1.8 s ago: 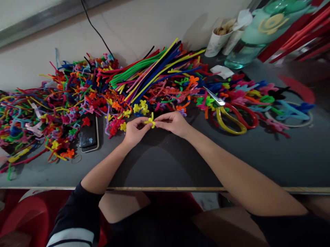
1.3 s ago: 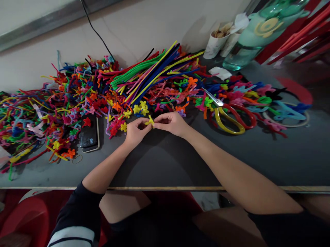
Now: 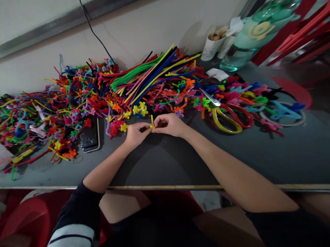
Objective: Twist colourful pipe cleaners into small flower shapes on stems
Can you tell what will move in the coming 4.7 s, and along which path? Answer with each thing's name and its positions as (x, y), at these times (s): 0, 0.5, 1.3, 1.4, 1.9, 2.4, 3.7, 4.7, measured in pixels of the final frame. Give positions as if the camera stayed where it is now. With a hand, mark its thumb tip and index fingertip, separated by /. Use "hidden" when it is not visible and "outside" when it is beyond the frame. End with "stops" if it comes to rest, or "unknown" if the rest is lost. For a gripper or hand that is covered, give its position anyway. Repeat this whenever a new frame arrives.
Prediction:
yellow pipe cleaner flower: (152, 125) (149, 123) (149, 121) stops
left hand: (152, 128)/(154, 127) (152, 126)/(145, 116) (149, 123)/(149, 119) (148, 122)/(150, 121) (149, 123)/(149, 116) (149, 121)/(149, 121) stops
right hand: (152, 134)/(156, 128) (151, 127)/(149, 124) (152, 125)/(153, 123) (151, 126)/(152, 123) (152, 122)/(153, 122) (151, 123)/(152, 123) (151, 127)/(152, 123) (151, 123)/(152, 124)

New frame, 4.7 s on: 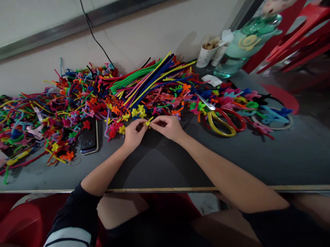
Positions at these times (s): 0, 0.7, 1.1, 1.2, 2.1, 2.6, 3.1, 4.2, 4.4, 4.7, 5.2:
right hand: (149, 125)/(150, 126) (149, 129)/(150, 131) (148, 128)/(150, 130) (149, 128)/(149, 130) (149, 129)/(148, 127) (150, 131)/(149, 128) (148, 132)/(147, 121) (150, 126)/(148, 126) (152, 124)/(147, 125) (151, 124)/(148, 118) (150, 126)/(150, 123)

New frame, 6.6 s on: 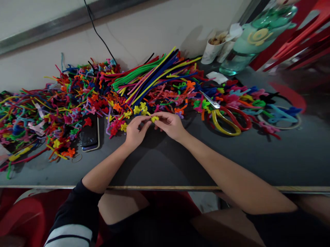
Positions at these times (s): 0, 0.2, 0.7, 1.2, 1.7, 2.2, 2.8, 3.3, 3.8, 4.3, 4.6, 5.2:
left hand: (150, 122)/(150, 119) (153, 124)/(151, 120) (152, 125)/(151, 123) (149, 123)/(148, 122) (147, 122)/(149, 127) (150, 121)/(151, 123) (151, 123)/(150, 123) (148, 122)/(149, 124) (149, 120)/(150, 121) (147, 124)/(149, 122) (147, 125)/(149, 124) (150, 124)/(150, 122)
right hand: (153, 121)/(149, 117) (153, 121)/(150, 117) (153, 122)/(151, 120) (154, 122)/(150, 120) (151, 124)/(149, 122) (152, 120)/(151, 118) (154, 123)/(150, 120) (154, 121)/(150, 120) (152, 120)/(150, 118) (150, 122)/(152, 124) (150, 123)/(150, 124) (154, 122)/(149, 116)

